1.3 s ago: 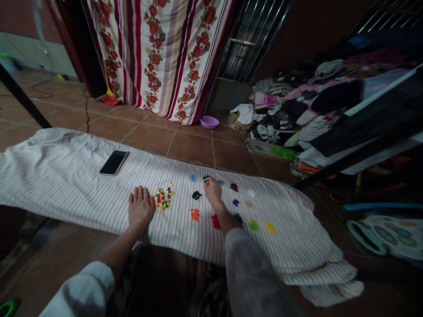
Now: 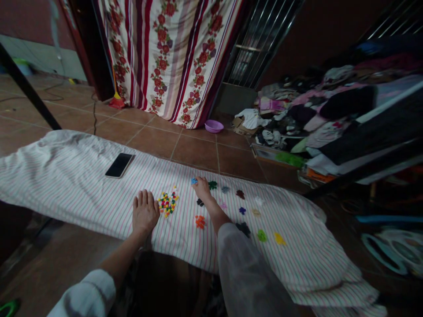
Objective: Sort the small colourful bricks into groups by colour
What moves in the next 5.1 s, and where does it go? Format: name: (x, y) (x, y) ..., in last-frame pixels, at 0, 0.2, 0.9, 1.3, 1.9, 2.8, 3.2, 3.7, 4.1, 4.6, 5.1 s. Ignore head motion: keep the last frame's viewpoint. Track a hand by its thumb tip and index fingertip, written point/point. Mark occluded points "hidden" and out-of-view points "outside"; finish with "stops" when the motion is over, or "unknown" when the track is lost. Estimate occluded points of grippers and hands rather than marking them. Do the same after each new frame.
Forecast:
right hand: (194, 184)/(194, 180) (196, 185)/(194, 179) (209, 189)/(213, 184) (208, 187)/(213, 181) unknown

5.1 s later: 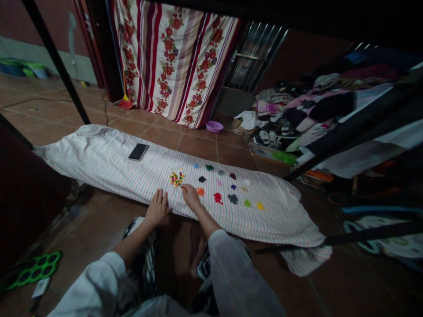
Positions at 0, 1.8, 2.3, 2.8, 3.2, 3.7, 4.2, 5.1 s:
right hand: (183, 190)/(179, 188) (210, 178)/(208, 174) unknown

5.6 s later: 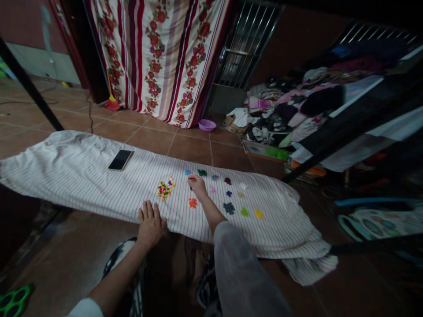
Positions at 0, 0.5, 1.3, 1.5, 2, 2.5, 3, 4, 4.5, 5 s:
small dark green brick: (188, 179) (204, 175) hidden hidden hidden hidden hidden hidden hidden hidden
right hand: (189, 181)/(188, 179) (205, 175)/(204, 172) (198, 180)/(196, 177) (183, 190)/(178, 188) (176, 204)/(170, 196) (173, 204)/(168, 194) (170, 199)/(169, 195) (226, 213)/(224, 208) unknown

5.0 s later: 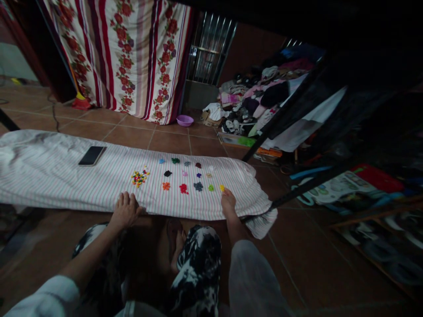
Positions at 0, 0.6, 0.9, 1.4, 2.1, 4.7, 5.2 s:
left hand: (141, 207)/(132, 195) (137, 200)/(133, 191) (132, 189)/(129, 182) (132, 181)/(128, 174) stops
right hand: (224, 194)/(222, 189) (175, 192)/(172, 189) (161, 195)/(157, 193) (149, 183)/(145, 181) (145, 182)/(144, 182) unknown

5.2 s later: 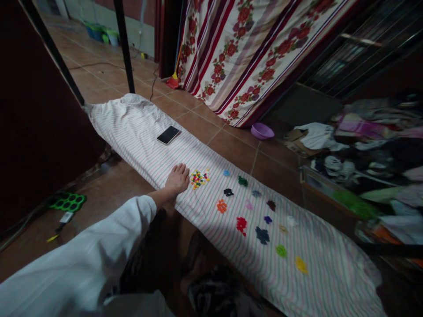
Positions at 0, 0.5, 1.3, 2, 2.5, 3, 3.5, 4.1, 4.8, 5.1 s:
small orange brick: hidden hidden hidden hidden hidden (197, 186) (223, 199) hidden hidden hidden

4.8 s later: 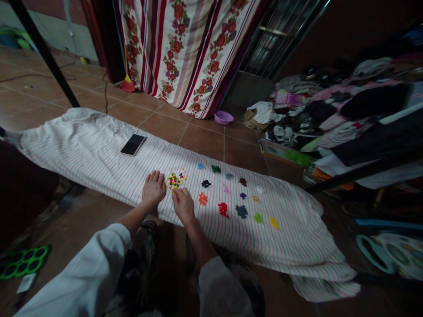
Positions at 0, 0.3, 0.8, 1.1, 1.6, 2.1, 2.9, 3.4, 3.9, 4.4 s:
small orange brick: hidden hidden (174, 184) (194, 191) (200, 194) (196, 198) hidden hidden hidden hidden
right hand: (175, 194)/(172, 190) (171, 188)/(170, 186) (174, 187)/(174, 186) (194, 194)/(193, 193) (202, 201)/(198, 193) (198, 201)/(193, 198) (201, 195)/(197, 190) (204, 204)/(209, 194) (201, 206)/(201, 196) (206, 199)/(204, 195)

